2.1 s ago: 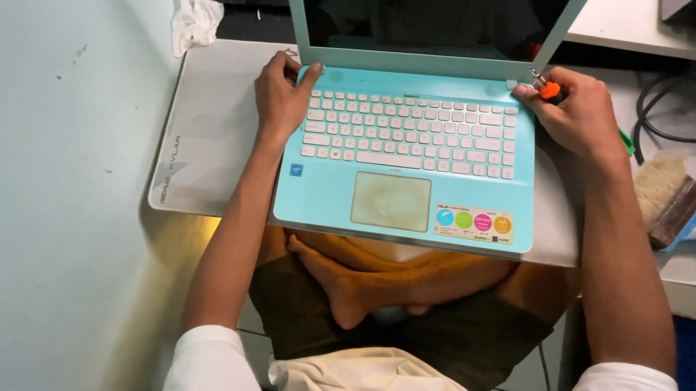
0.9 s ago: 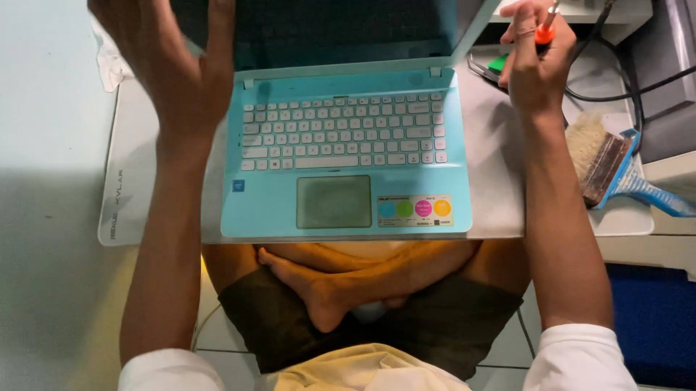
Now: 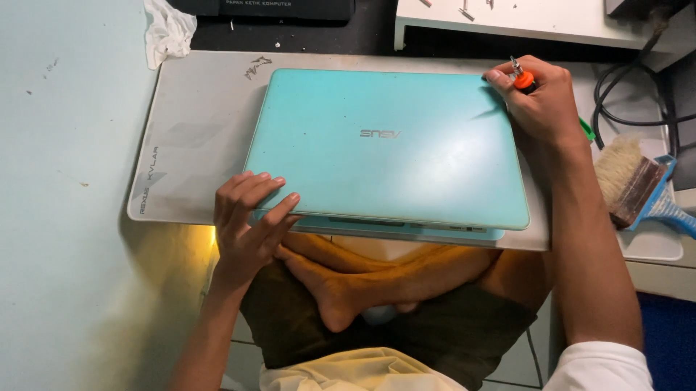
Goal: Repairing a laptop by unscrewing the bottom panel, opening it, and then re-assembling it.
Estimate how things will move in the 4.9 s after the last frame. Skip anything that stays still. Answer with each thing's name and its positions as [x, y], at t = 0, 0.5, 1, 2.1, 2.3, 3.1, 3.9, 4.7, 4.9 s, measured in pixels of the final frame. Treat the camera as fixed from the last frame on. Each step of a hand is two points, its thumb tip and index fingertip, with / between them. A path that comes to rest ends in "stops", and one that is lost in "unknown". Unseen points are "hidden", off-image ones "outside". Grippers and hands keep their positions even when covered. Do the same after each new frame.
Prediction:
turquoise ASUS laptop: [386, 149] [384, 140] [367, 135] [336, 107] [346, 121] [381, 146] [386, 29] [394, 127] [385, 145]
orange and black screwdriver: [524, 80] [527, 76] [440, 232] outside [484, 181] [476, 242] [629, 19] [550, 71] [520, 82]
left hand: [295, 213]/[295, 197] [279, 168]/[268, 148] [297, 190]/[228, 163] [306, 183]/[280, 144] [245, 197]/[216, 151] [289, 214]/[289, 183] [237, 4]/[219, 0] [283, 60]/[279, 95] [286, 84]/[277, 121]
right hand: [491, 75]/[488, 79] [495, 64]/[484, 75] [420, 241]/[402, 181] [480, 17]/outside [448, 182]/[448, 147] [453, 240]/[454, 196] [558, 30]/outside [524, 65]/[541, 97] [486, 82]/[533, 103]

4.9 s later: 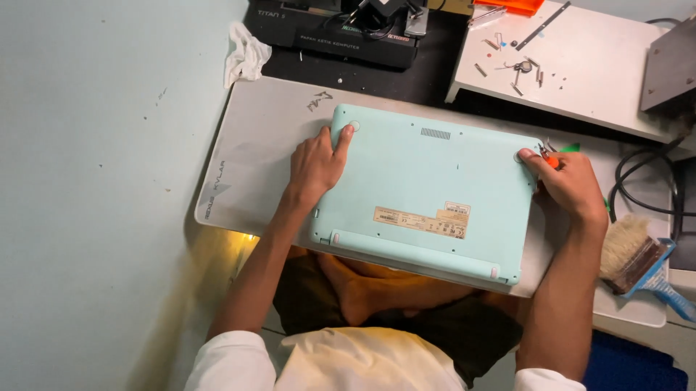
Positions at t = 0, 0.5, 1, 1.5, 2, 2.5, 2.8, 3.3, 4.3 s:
orange and black screwdriver: [551, 161] [541, 164] [535, 164] [539, 170] [391, 123] [337, 106] [368, 106] [457, 170] [461, 181]
bunch of small screws: [319, 101] [319, 101] [319, 101] [319, 101] [319, 101] [311, 115] [332, 113] [417, 164] [424, 174]
left hand: [348, 129]/[332, 155] [354, 130]/[333, 151] [355, 141]/[332, 153] [358, 156]/[329, 143] [295, 102]/[302, 109] [276, 86]/[291, 100] [286, 92]/[296, 104] [327, 126]/[331, 121] [345, 127]/[343, 126]
right hand: [522, 153]/[560, 182] [516, 155]/[553, 182] [513, 155]/[545, 185] [518, 154]/[544, 188] [397, 135]/[390, 119] [341, 113]/[330, 101] [370, 115]/[355, 103] [460, 182]/[451, 163] [460, 188]/[458, 173]

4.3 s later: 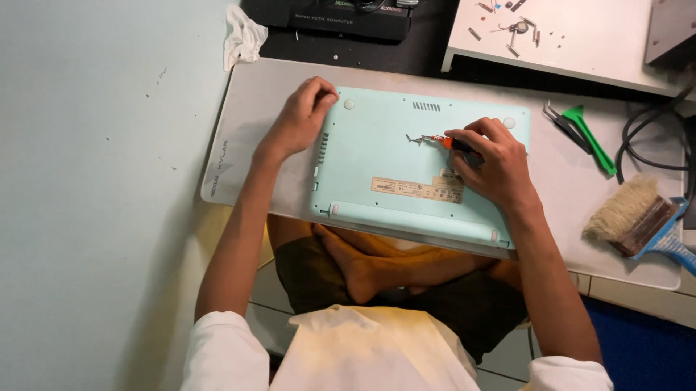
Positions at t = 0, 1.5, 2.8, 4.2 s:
orange and black screwdriver: [454, 143] [452, 146] [461, 146] [480, 153]
left hand: [335, 96]/[334, 96] [303, 106]/[305, 100] [422, 132]/[423, 130] [428, 148]/[427, 145]
right hand: [453, 151]/[450, 136] [451, 154]/[448, 139] [461, 152]/[457, 137] [484, 153]/[477, 145]

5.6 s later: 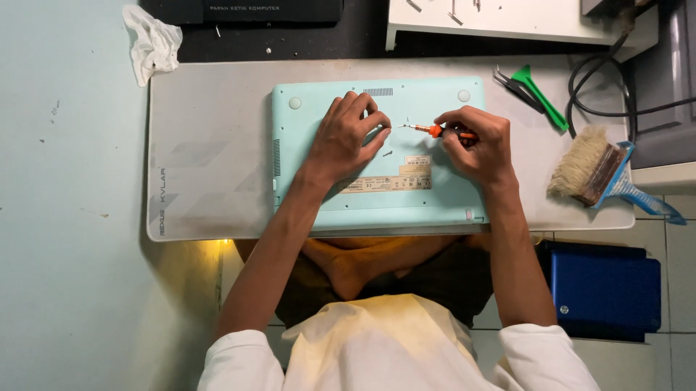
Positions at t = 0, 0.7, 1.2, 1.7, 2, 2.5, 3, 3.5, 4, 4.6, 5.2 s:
orange and black screwdriver: [444, 131] [528, 79] [523, 84] [519, 85] [520, 85] [521, 94] stops
small screw: [405, 126] [481, 79] stops
left hand: [384, 128]/[383, 129] [466, 81]/[471, 75] [466, 87]/[470, 81] [466, 87]/[469, 83] [466, 86]/[471, 80] [466, 86]/[473, 81] [467, 85]/[474, 80] stops
right hand: [447, 134]/[437, 123] [536, 84]/[524, 77] [527, 89]/[521, 79] [528, 90]/[519, 79] [528, 93]/[515, 79] [525, 101]/[513, 86] [522, 107]/[514, 90] [521, 109]/[513, 92] [521, 111]/[513, 94] [520, 112]/[511, 94] [529, 107]/[518, 93]

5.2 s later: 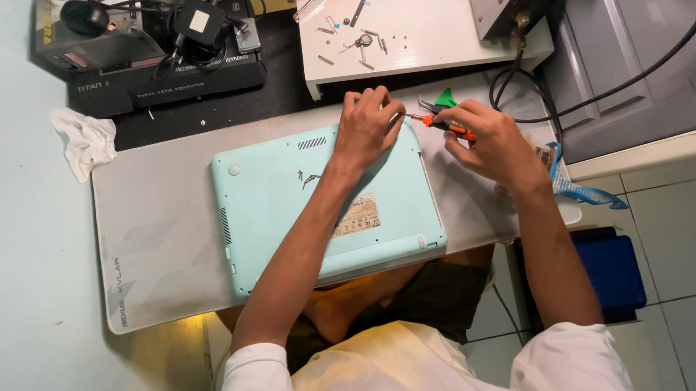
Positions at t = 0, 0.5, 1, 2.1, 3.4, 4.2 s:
orange and black screwdriver: [444, 125] [423, 100] [413, 97] [418, 96] [417, 102] [385, 110]
right hand: [452, 132]/[438, 121] [423, 101]/[429, 104] [415, 98]/[421, 104] [419, 101]/[417, 97] [422, 101]/[415, 103] [411, 91]/[424, 87]

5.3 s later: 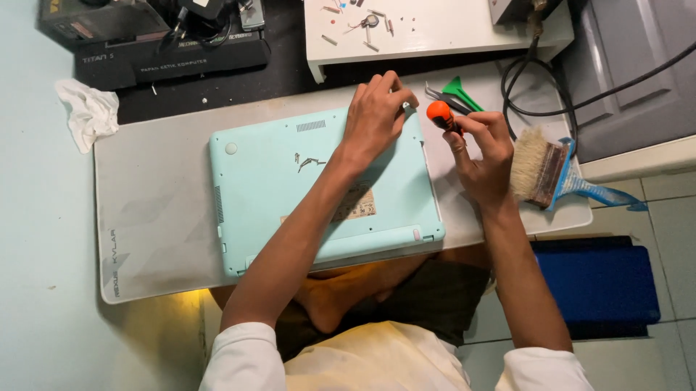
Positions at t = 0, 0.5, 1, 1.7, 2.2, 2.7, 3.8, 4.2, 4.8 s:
orange and black screwdriver: [443, 116] [483, 143] [341, 146] [368, 98] [356, 113] [353, 120] [355, 121] [351, 122] [355, 113]
left hand: [401, 107]/[412, 99] [399, 97]/[409, 87] [289, 89]/[277, 95] [315, 153]/[307, 156] [260, 100]/[274, 95] [269, 107]/[272, 109] [280, 126]/[289, 127] [270, 133]/[292, 120] [284, 136]/[296, 124]
right hand: [450, 133]/[456, 121] [455, 144]/[471, 144] [344, 154]/[339, 151] [352, 103]/[332, 95] [363, 110]/[335, 111] stops

